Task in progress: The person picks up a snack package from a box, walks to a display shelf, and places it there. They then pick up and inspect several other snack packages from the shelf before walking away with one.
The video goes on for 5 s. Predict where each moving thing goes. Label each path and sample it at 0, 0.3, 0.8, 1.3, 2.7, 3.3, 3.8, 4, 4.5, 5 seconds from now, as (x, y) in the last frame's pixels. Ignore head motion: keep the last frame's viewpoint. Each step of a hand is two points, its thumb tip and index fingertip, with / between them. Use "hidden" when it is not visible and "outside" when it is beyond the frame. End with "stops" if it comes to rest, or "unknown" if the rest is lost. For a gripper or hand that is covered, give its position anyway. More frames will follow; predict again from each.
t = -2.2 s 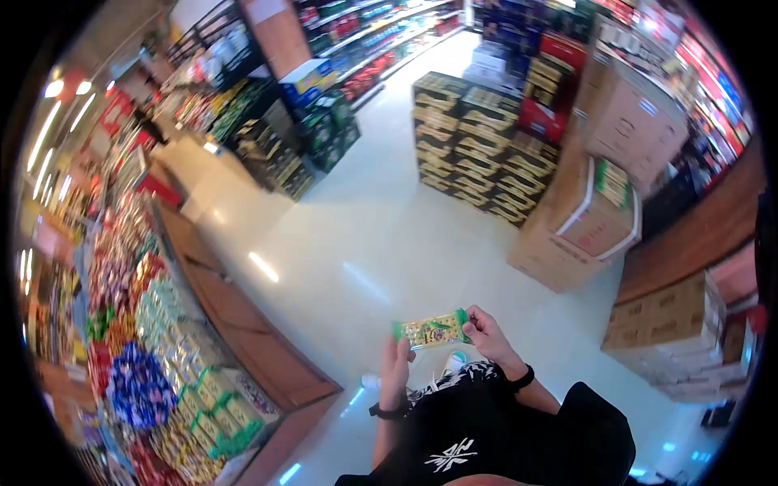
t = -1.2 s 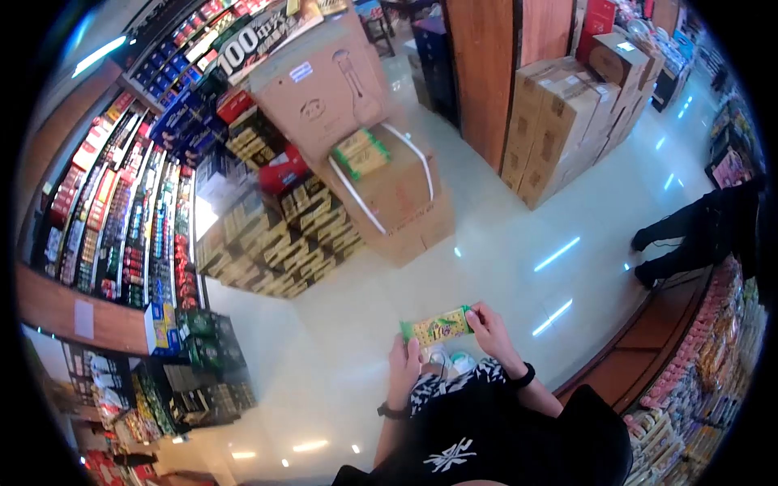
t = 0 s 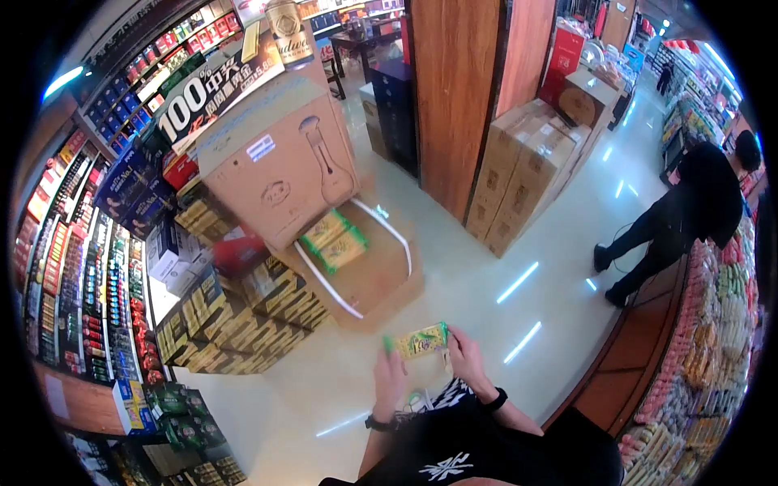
green and yellow cracker pack: (417, 343) (431, 297) (430, 250) (425, 254) (346, 234) (318, 222) (319, 222) (321, 226) stops
left hand: (396, 352)/(399, 355) (412, 311)/(412, 313) (409, 270)/(404, 264) (409, 278)/(403, 271) (340, 253)/(327, 244) (317, 249)/(303, 232) (320, 245)/(304, 233) (325, 250)/(307, 235) stops
right hand: (451, 336)/(447, 326) (463, 293)/(459, 282) (461, 252)/(457, 234) (448, 259)/(455, 227) (370, 236)/(371, 223) (334, 221)/(338, 211) (334, 220)/(340, 210) (334, 222)/(342, 213) (335, 225)/(345, 215) (339, 241)/(351, 219)

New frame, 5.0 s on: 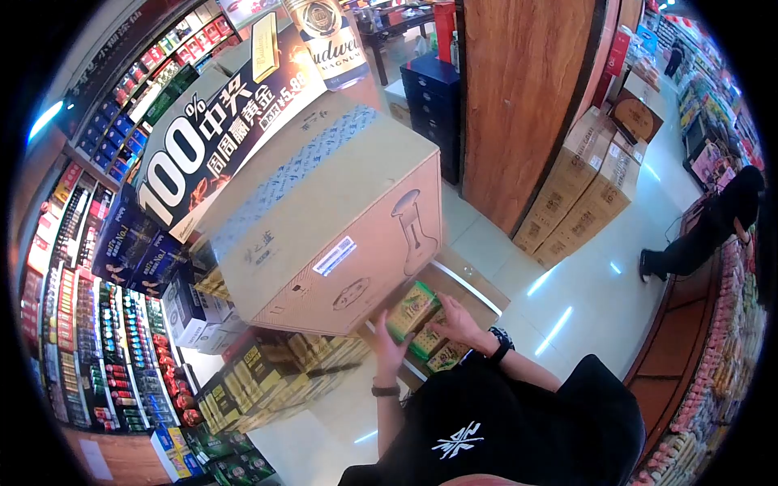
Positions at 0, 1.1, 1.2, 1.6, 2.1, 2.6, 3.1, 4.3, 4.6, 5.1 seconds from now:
green and yellow cracker pack: (446, 357) (446, 357) (446, 357) (446, 357) (448, 348) (450, 352) (447, 352) (438, 322) (435, 333) (435, 330)
green and yellow cracker pack: (429, 338) (429, 338) (429, 338) (429, 338) (429, 338) (429, 338) (429, 338) (429, 338) (441, 319) hidden
left hand: (412, 334)/(384, 311) (404, 329)/(373, 309) (404, 328)/(373, 309) (401, 327)/(370, 310) (417, 357)/(406, 349) (444, 379)/(424, 369) (443, 379)/(423, 369) (443, 347)/(418, 325) (444, 353)/(418, 330) (424, 348)/(414, 342)
right hand: (430, 324)/(438, 294) (425, 312)/(430, 291) (426, 310)/(432, 290) (431, 311)/(436, 287) (458, 350)/(463, 315) (462, 360)/(462, 319) (465, 359)/(457, 332) (450, 320)/(458, 311) (450, 334)/(450, 323) (456, 330)/(442, 316)

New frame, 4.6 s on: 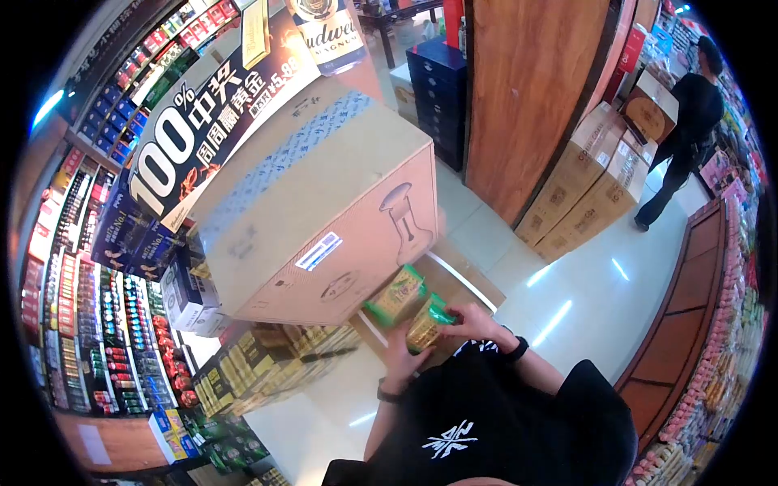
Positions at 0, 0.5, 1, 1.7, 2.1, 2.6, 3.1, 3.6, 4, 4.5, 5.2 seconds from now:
green and yellow cracker pack: (425, 328) (427, 323) (426, 324) (416, 320) (415, 318) (412, 312) (411, 312) (411, 314) (411, 314) (411, 314) hidden
left hand: (434, 348)/(410, 323) (415, 341)/(405, 334) (428, 343)/(408, 317) (412, 341)/(384, 326) (417, 335)/(384, 324) (412, 332)/(382, 324) (412, 332)/(378, 327) (444, 391)/(439, 385) (461, 448)/(464, 445) outside outside
right hand: (440, 330)/(442, 318) (448, 326)/(434, 311) (443, 329)/(439, 314) (438, 321)/(432, 306) (432, 320)/(432, 298) (428, 317)/(428, 292) (431, 317)/(426, 290) (476, 387)/(470, 388) (477, 440)/(472, 442) outside outside

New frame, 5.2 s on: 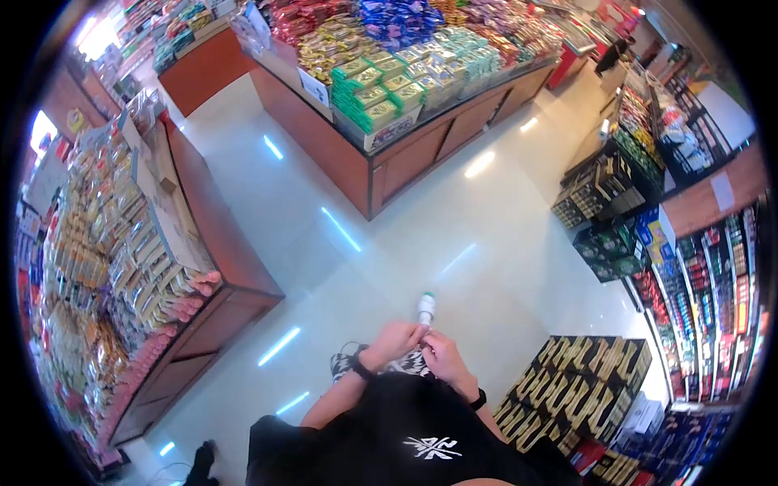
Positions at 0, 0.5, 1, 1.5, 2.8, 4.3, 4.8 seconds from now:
green and yellow cracker pack: hidden hidden hidden hidden (368, 85) (370, 81) (345, 93)
left hand: (427, 328)/(421, 336) (461, 268)/(459, 265) (475, 243)/(472, 242) (445, 215)/(442, 216) (372, 97)/(365, 95) (354, 87)/(353, 92) (333, 98)/(326, 104)
right hand: (426, 345)/(424, 342) (464, 271)/(460, 266) (478, 246)/(473, 243) (452, 216)/(446, 213) (385, 82)/(386, 76) (379, 74)/(381, 67) (358, 85)/(356, 80)

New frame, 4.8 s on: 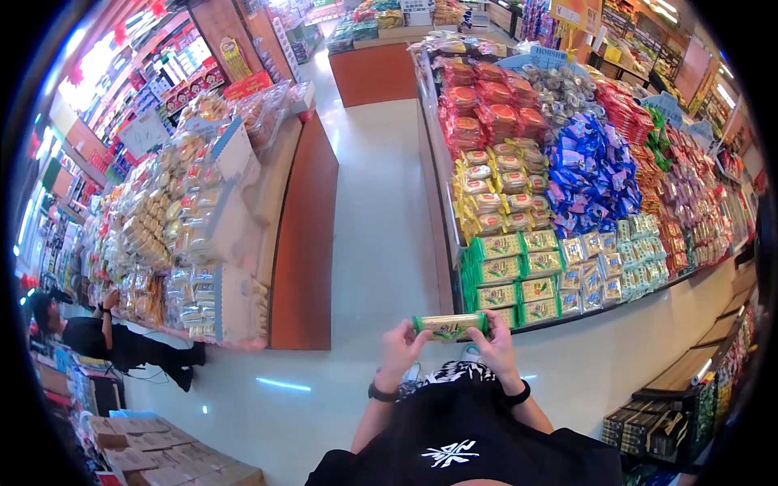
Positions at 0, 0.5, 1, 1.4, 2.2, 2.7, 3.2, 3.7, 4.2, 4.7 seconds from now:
green and yellow cracker pack: (451, 327) (439, 367) (474, 425) outside outside outside outside outside outside outside
left hand: (431, 331)/(420, 330) (406, 362)/(407, 363) (454, 406)/(452, 406) outside outside outside outside outside outside outside
right hand: (469, 330)/(476, 313) (463, 371)/(467, 360) (503, 442)/(498, 439) outside outside outside outside outside outside outside

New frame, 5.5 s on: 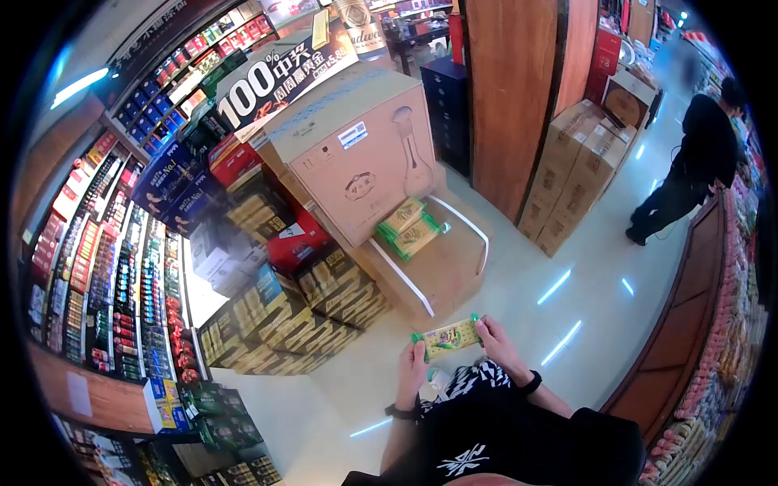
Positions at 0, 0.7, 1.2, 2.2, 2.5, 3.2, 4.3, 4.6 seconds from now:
green and yellow cracker pack: (447, 338) (427, 256) (413, 226) (401, 204) (400, 203) (401, 205) (400, 203) (403, 195)
left hand: (420, 342)/(430, 350) (407, 274)/(411, 279) (410, 251)/(393, 248) (395, 235)/(388, 234) (393, 232)/(387, 232) (395, 232)/(381, 230) (396, 228)/(384, 222) (392, 230)/(373, 225)
right hand: (476, 324)/(476, 332) (448, 248)/(451, 248) (436, 234)/(435, 220) (415, 213)/(412, 199) (414, 212)/(410, 197) (415, 212)/(413, 199) (415, 213)/(411, 195) (427, 213)/(421, 186)

